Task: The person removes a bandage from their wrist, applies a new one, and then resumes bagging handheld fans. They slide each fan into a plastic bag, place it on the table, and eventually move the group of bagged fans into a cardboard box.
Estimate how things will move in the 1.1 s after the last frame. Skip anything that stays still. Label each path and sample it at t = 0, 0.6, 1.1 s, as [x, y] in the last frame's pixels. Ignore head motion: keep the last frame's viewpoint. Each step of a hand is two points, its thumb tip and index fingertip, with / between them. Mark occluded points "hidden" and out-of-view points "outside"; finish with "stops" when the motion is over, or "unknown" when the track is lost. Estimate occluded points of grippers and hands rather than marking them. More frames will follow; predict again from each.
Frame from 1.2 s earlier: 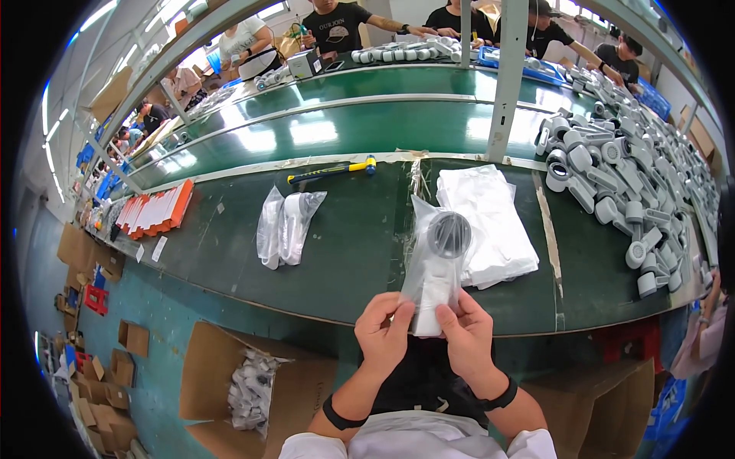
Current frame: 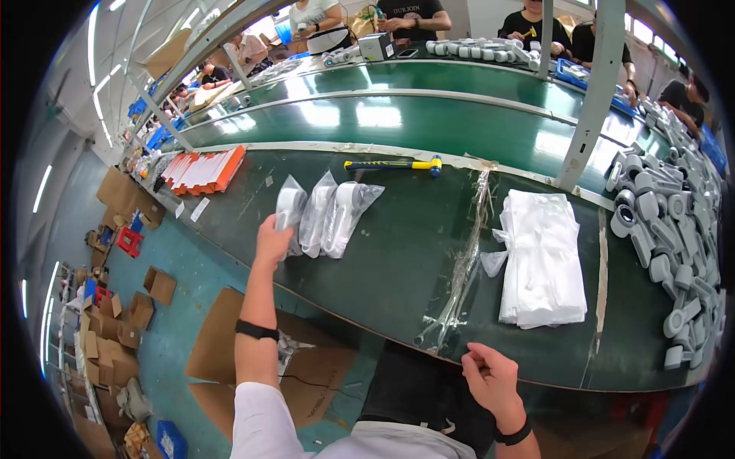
white handheld fan in clear plastic bag: [288, 216] [308, 206] [308, 206]
left hand: [291, 224]/[285, 216] [367, 267]/[355, 251] [404, 289]/[398, 279]
right hand: [466, 359]/[470, 346] [480, 357]/[483, 344] [481, 366]/[483, 356]

